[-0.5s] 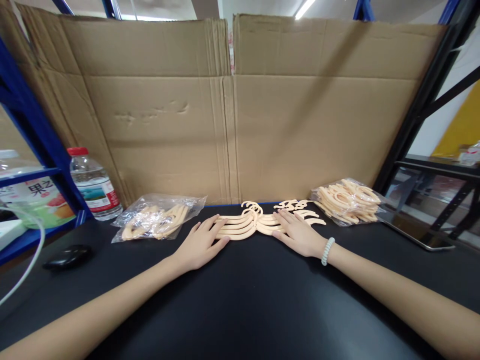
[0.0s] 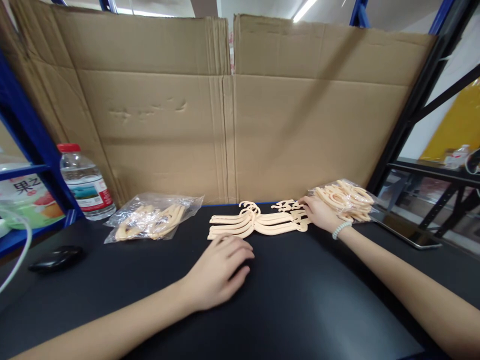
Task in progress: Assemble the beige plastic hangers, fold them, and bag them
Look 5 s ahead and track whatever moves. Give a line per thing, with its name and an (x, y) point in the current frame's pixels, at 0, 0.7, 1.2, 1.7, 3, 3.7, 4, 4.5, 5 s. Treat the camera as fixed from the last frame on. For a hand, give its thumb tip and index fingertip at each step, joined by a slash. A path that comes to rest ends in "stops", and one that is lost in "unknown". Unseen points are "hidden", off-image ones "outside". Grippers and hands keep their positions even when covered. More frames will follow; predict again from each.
beige plastic hanger body: (253, 227) (253, 227) (253, 227) (253, 227) (274, 224) (281, 221) (277, 223) (274, 225) (274, 226)
small beige hanger end piece: (299, 204) (296, 203) (295, 193) (241, 242) (208, 224) (211, 225) (211, 223) (214, 224) (216, 224)
left hand: (246, 265)/(255, 260) (255, 287)/(269, 275) (253, 287)/(269, 272) (253, 248)/(248, 251) (225, 237)/(221, 241) (225, 236)/(224, 238) (224, 234)/(224, 238) (224, 238)/(222, 242) (224, 238)/(223, 244)
right hand: (305, 204)/(298, 202) (298, 204)/(291, 201) (300, 191)/(295, 191) (250, 251)/(255, 248) (282, 236)/(282, 229) (289, 230)/(284, 225) (288, 231)/(284, 229) (286, 234)/(281, 231) (285, 236)/(281, 234)

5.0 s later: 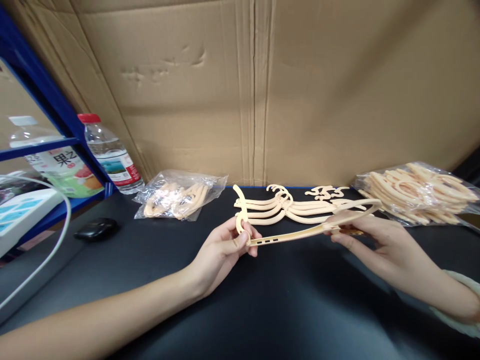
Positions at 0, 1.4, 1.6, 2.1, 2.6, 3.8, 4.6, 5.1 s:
beige plastic hanger body: (329, 226) (325, 222) (327, 216) (335, 204) (331, 204) (294, 249) stops
small beige hanger end piece: (242, 212) (227, 218) (223, 221) (226, 222) (239, 220) (194, 265) stops
left hand: (254, 232)/(252, 239) (254, 230)/(242, 232) (255, 231)/(243, 234) (256, 230)/(250, 231) (278, 295)/(303, 300) (268, 296)/(293, 280) (267, 301)/(294, 293) (270, 304)/(300, 296)
right hand: (334, 235)/(328, 232) (331, 242)/(323, 233) (332, 239)/(323, 232) (336, 225)/(333, 224) (336, 225)/(330, 225) (344, 192)/(335, 194) (335, 189)/(334, 183) (328, 193)/(325, 187)

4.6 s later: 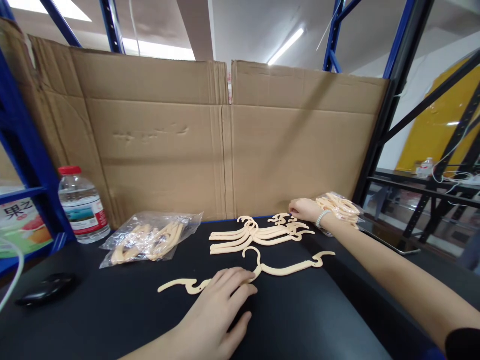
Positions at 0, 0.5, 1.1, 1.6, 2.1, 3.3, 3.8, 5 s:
beige plastic hanger body: (251, 238) (251, 238) (251, 238) (251, 238) (255, 238) (288, 251) (290, 251) (289, 256)
small beige hanger end piece: (287, 217) (285, 217) (288, 206) (219, 283) (217, 269) (205, 254) (209, 253) (210, 259)
left hand: (241, 314)/(260, 299) (243, 315)/(264, 300) (243, 313)/(263, 303) (242, 274)/(244, 281) (241, 272)/(235, 282) (224, 264)/(219, 272) (224, 269)/(221, 275) (228, 276)/(224, 283)
right hand: (291, 216)/(290, 212) (287, 220)/(285, 216) (288, 205)/(287, 208) (237, 289)/(245, 281) (267, 243)/(270, 248) (297, 259)/(290, 255) (300, 262)/(290, 257) (298, 264)/(289, 262)

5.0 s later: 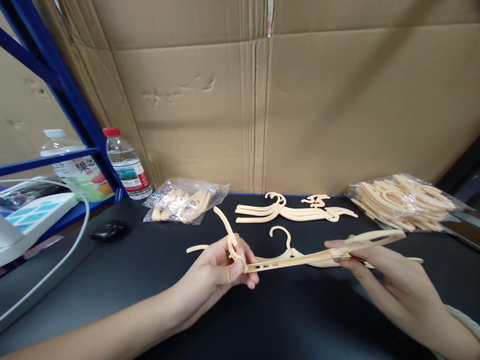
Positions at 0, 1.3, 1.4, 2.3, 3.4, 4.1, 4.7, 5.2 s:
beige plastic hanger body: (339, 252) (326, 251) (326, 251) (314, 235) (296, 254) (295, 239) (293, 242) (293, 242)
small beige hanger end piece: (231, 238) (225, 237) (224, 239) (226, 266) (224, 265) (221, 248) (211, 252) (211, 252)
left hand: (253, 260)/(247, 264) (255, 256)/(238, 260) (254, 256)/(238, 260) outside (267, 341)/(292, 314) (258, 302)/(280, 282) (256, 303)/(279, 292) (254, 303)/(278, 294)
right hand: (346, 260)/(333, 256) (342, 263)/(336, 253) (339, 263)/(335, 252) (327, 258)/(318, 245) (317, 270)/(305, 269) (321, 243)/(309, 239) (322, 201)/(315, 202) (324, 194)/(320, 196)

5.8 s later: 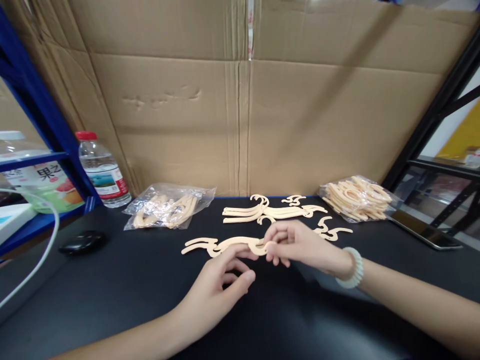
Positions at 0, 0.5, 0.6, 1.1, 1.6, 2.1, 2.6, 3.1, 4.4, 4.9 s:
beige plastic hanger body: (264, 210) (264, 210) (264, 210) (264, 204) (291, 211) (302, 218) (298, 224) (291, 227) (287, 231) (284, 215)
small beige hanger end piece: (251, 244) (232, 248) (232, 246) (228, 243) (228, 240) (213, 233) (215, 235) (215, 236) (211, 236) (202, 239)
left hand: (253, 270)/(257, 254) (246, 250)/(240, 263) (244, 249)/(240, 261) (249, 253)/(239, 255) (248, 254)/(240, 257) (233, 241)/(231, 246) (237, 244)/(231, 247) (235, 245)/(224, 249) (230, 249)/(221, 251) (230, 239)/(220, 246)
right hand: (263, 250)/(266, 247) (275, 214)/(272, 218) (285, 211)/(281, 215) (283, 211)/(284, 213) (306, 227)/(302, 226) (309, 229)/(306, 230) (309, 231)/(304, 229) (307, 236)/(300, 230) (307, 239)/(301, 236) (307, 238)/(298, 232)

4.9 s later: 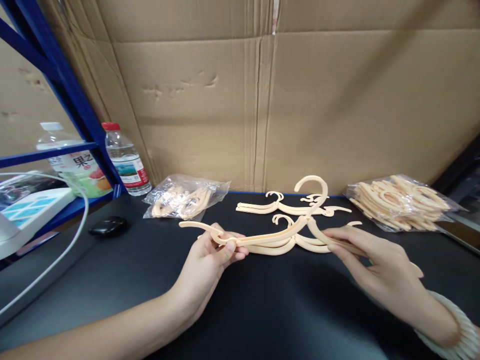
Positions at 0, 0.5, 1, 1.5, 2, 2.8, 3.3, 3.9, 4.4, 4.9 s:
beige plastic hanger body: (307, 217) (305, 212) (296, 243) (297, 237) stops
small beige hanger end piece: (214, 233) (222, 239) (217, 255) (220, 244) (224, 240) (222, 244) stops
small beige hanger end piece: hidden hidden hidden hidden hidden (317, 199) (314, 198) (326, 184) (278, 255) (254, 248)
left hand: (244, 239)/(232, 245) (269, 299)/(281, 302) (270, 337)/(291, 313) (271, 332)/(294, 287) (269, 318)/(292, 282) (265, 300)/(287, 284) (264, 303)/(285, 287) (265, 305)/(288, 292) (278, 279)/(280, 272) (266, 255)/(260, 265)
right hand: (334, 246)/(323, 238) (327, 240)/(321, 239) (324, 260)/(323, 267) (328, 249)/(324, 254) (331, 246)/(326, 248) (325, 200)/(319, 202) (315, 201)/(314, 196) (328, 186)/(328, 189) (289, 279)/(292, 267) (299, 207)/(296, 210)

